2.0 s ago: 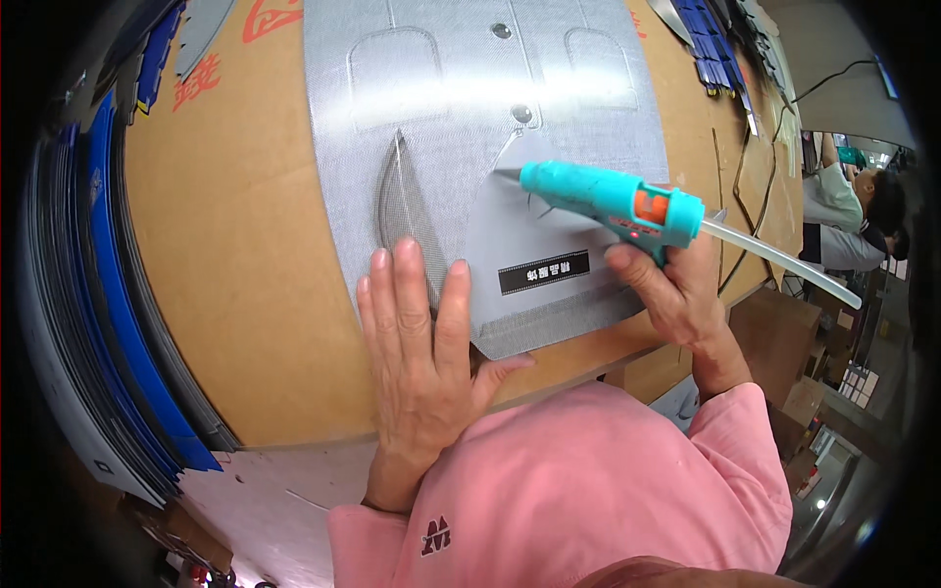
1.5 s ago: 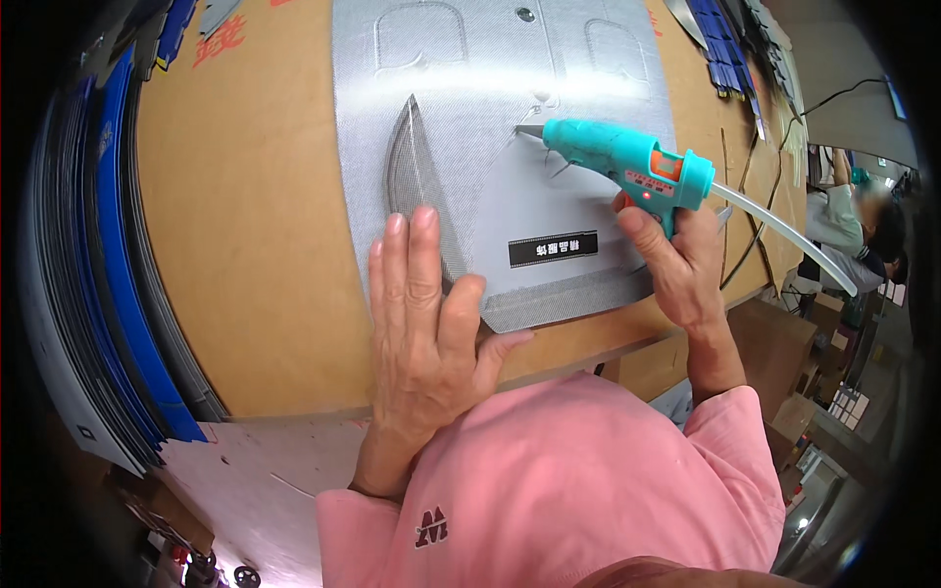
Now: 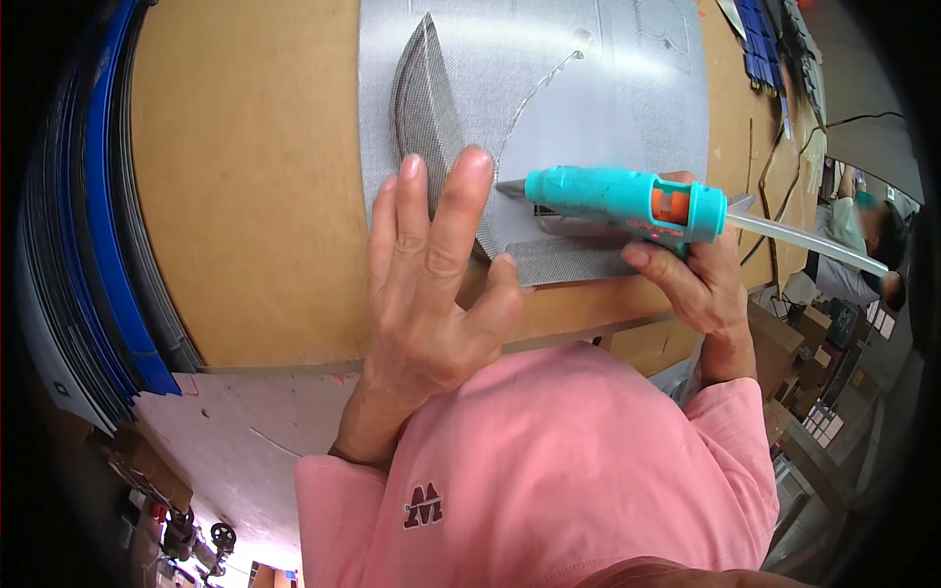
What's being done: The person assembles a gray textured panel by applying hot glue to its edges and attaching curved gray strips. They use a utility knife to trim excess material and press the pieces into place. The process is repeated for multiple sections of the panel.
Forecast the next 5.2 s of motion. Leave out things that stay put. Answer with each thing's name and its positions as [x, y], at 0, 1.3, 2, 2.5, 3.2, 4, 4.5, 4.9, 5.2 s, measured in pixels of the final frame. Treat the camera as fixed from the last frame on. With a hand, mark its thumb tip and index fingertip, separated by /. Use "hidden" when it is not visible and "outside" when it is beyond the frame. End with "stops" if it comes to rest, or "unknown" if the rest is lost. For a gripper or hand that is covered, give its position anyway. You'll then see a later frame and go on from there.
teal hot glue gun: [629, 200] [617, 245] [599, 194] [676, 118] [648, 90] [631, 121] [620, 111] [718, 130] [700, 128]
curved gray collar strip: [573, 262] [552, 273] [564, 256] [565, 249] [556, 259] [557, 265] [552, 264] [544, 245] [550, 249]
left hand: [503, 254]/[482, 274] [497, 262]/[485, 293] [500, 265]/[482, 274] [437, 163]/[357, 101] [430, 141]/[394, 81] [434, 144]/[408, 77] [429, 144]/[400, 75] [446, 117]/[422, 64] [488, 113]/[484, 73]
right hand: [622, 259]/[627, 202] [633, 302]/[635, 228] [610, 238]/[621, 194] [663, 167]/[660, 120] [662, 144]/[613, 105] [650, 189]/[602, 136] [636, 174]/[599, 127] [708, 171]/[675, 133] [693, 172]/[673, 129]

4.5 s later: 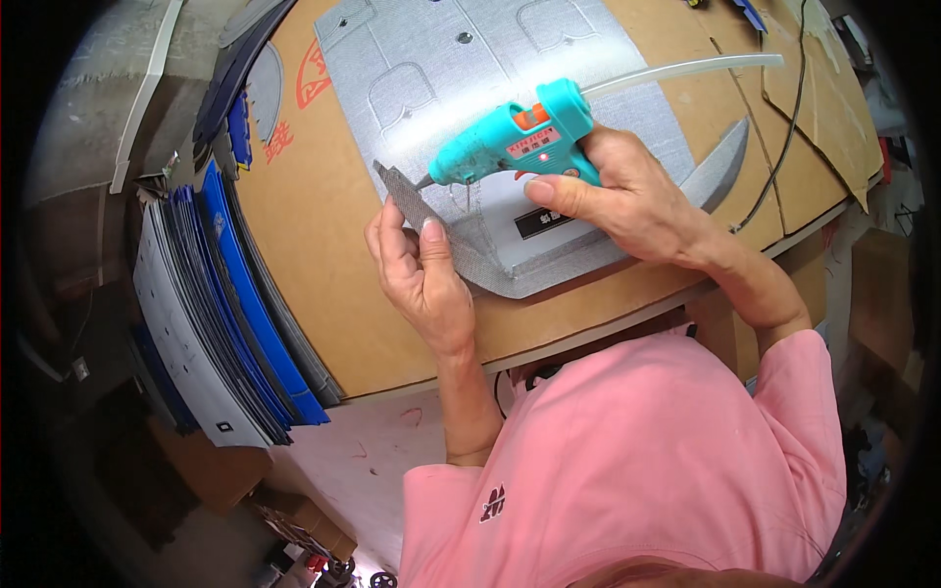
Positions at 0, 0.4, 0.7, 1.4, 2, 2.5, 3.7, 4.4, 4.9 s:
teal hot glue gun: [518, 143] [632, 87] [624, 95] [634, 102] [605, 85] [581, 79] [652, 91] [655, 91] [685, 112]
curved gray collar strip: [573, 269] [577, 255] stops
left hand: [433, 222]/[399, 188] [446, 196]/[418, 168] [470, 182]/[453, 157] [484, 170]/[478, 136] [497, 144]/[492, 116] stops
right hand: [534, 184]/[528, 156] [627, 134]/[611, 114] [624, 142]/[614, 109] [629, 152]/[617, 131] [617, 128]/[610, 84] [597, 120]/[588, 77] [669, 131]/[665, 94] [670, 127]/[662, 85] [702, 152]/[690, 108]

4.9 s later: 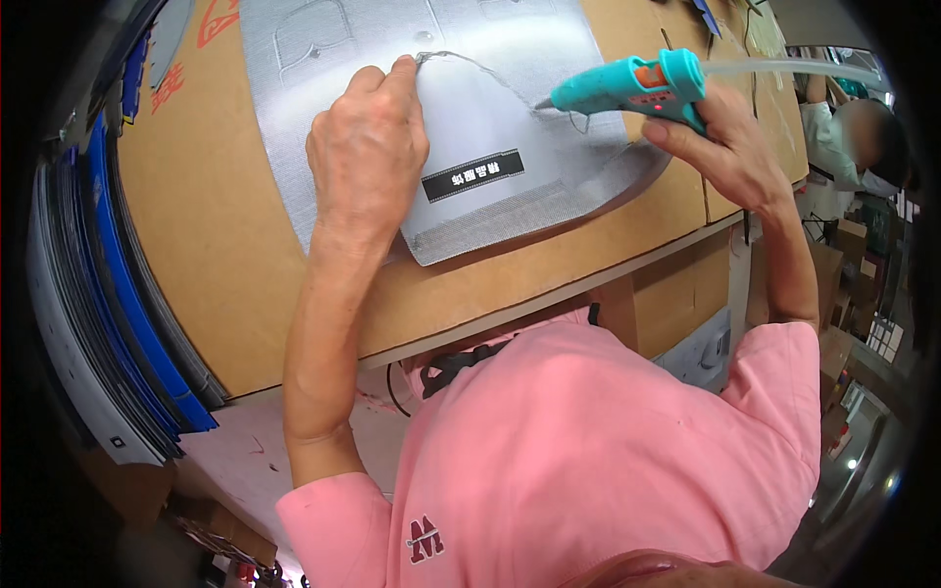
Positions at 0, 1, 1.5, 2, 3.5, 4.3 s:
teal hot glue gun: [635, 88] [653, 121] [646, 152] [641, 156] [764, 172] [784, 116]
curved gray collar strip: [493, 228] [490, 225] [492, 223] [489, 221] [477, 235] [474, 232]
left hand: [405, 95]/[404, 64] [402, 85]/[403, 79] [402, 83]/[400, 87] [404, 81]/[400, 78] [646, 157]/[641, 150] [642, 154]/[638, 137]
right hand: [650, 130]/[639, 87] [670, 168]/[654, 117] [676, 188]/[649, 140] [674, 185]/[654, 146] [736, 197]/[746, 161] [759, 123]/[766, 122]

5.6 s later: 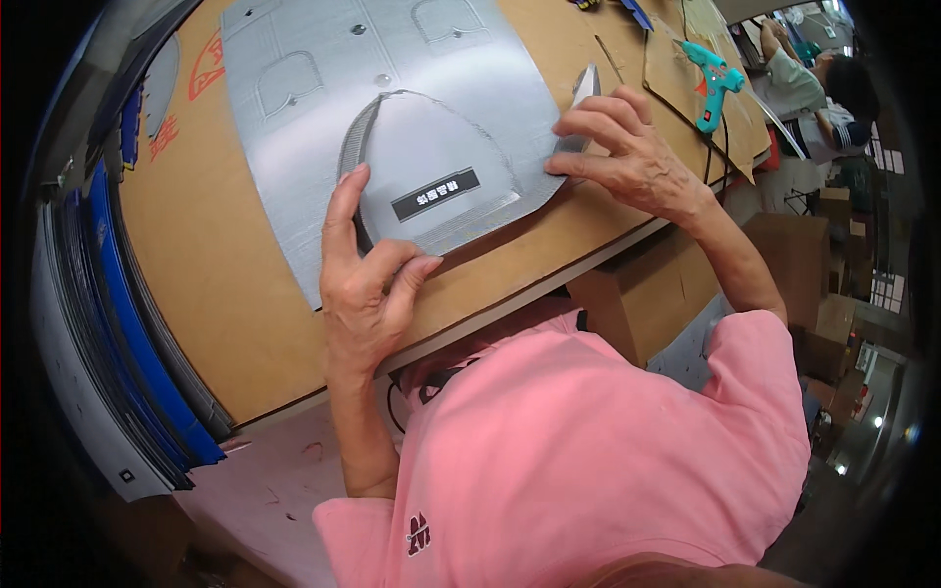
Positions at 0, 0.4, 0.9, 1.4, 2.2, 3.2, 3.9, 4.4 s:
left hand: [426, 259]/[414, 257] [387, 204]/[352, 155] [369, 152]/[360, 122] [369, 157]/[365, 127] [369, 159]/[368, 121] [365, 159]/[373, 117] [374, 162]/[380, 105] [372, 158]/[378, 111]
right hand: [589, 165]/[560, 158] [527, 134]/[523, 79] [510, 110]/[513, 64] [500, 107]/[492, 67] [470, 112]/[440, 85] [444, 101]/[430, 92] [424, 98]/[416, 90] [419, 97]/[408, 86]

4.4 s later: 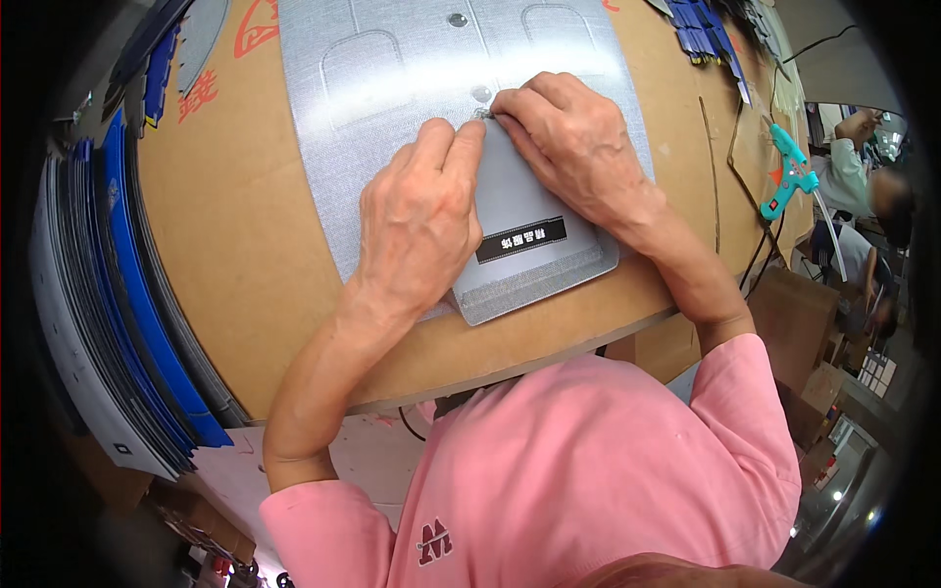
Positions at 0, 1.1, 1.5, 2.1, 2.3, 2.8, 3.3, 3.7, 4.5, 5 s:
gray shirt-print panel: [470, 96] [470, 96] [470, 96] [470, 96] [470, 96] [470, 96] [489, 98] [757, 284] [662, 399] [665, 387]
curved gray collar strip: [535, 288] [543, 282] [539, 282] [537, 274] [533, 277] [511, 261] [449, 252] [658, 423] [602, 419] [616, 425]
left hand: [453, 182]/[471, 130] [455, 150]/[493, 103] [451, 154]/[485, 106] [447, 153]/[475, 107] [444, 152]/[472, 109] [430, 147]/[457, 103] [340, 152]/[319, 109] [624, 359]/[643, 251] [731, 303]/[748, 314] [709, 228]/[697, 177]
right hand: [515, 120]/[507, 106] [543, 130]/[523, 111] [596, 210]/[583, 148] [571, 166]/[551, 121] [557, 154]/[534, 116] [535, 140]/[513, 108] [584, 113]/[585, 98] [726, 316]/[728, 281] [657, 442]/[657, 445] [673, 428]/[678, 437]

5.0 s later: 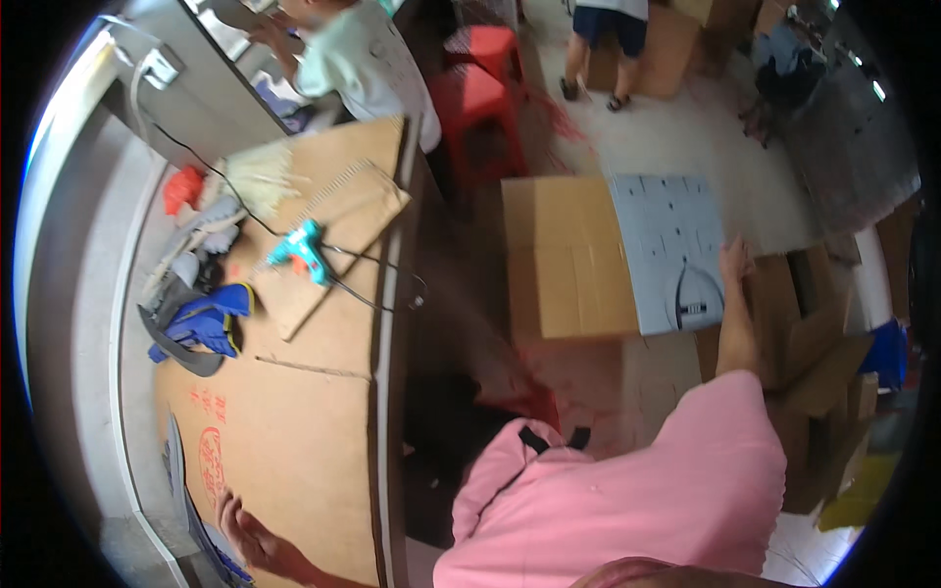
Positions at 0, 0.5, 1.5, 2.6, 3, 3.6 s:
teal hot glue gun: [301, 247] [301, 247] [329, 214] [243, 433] [297, 500] [317, 518]
gray shirt-print panel: hidden hidden outside [257, 479] [278, 491] [288, 492]
left hand: [237, 509]/[232, 498] outside outside [365, 516]/[333, 512] [364, 535]/[340, 531] [361, 537]/[347, 534]
right hand: [725, 242]/[739, 232] [564, 222]/[554, 215] [343, 228]/[364, 202] [271, 448]/[271, 429] [334, 508]/[323, 480] [359, 522]/[344, 503]

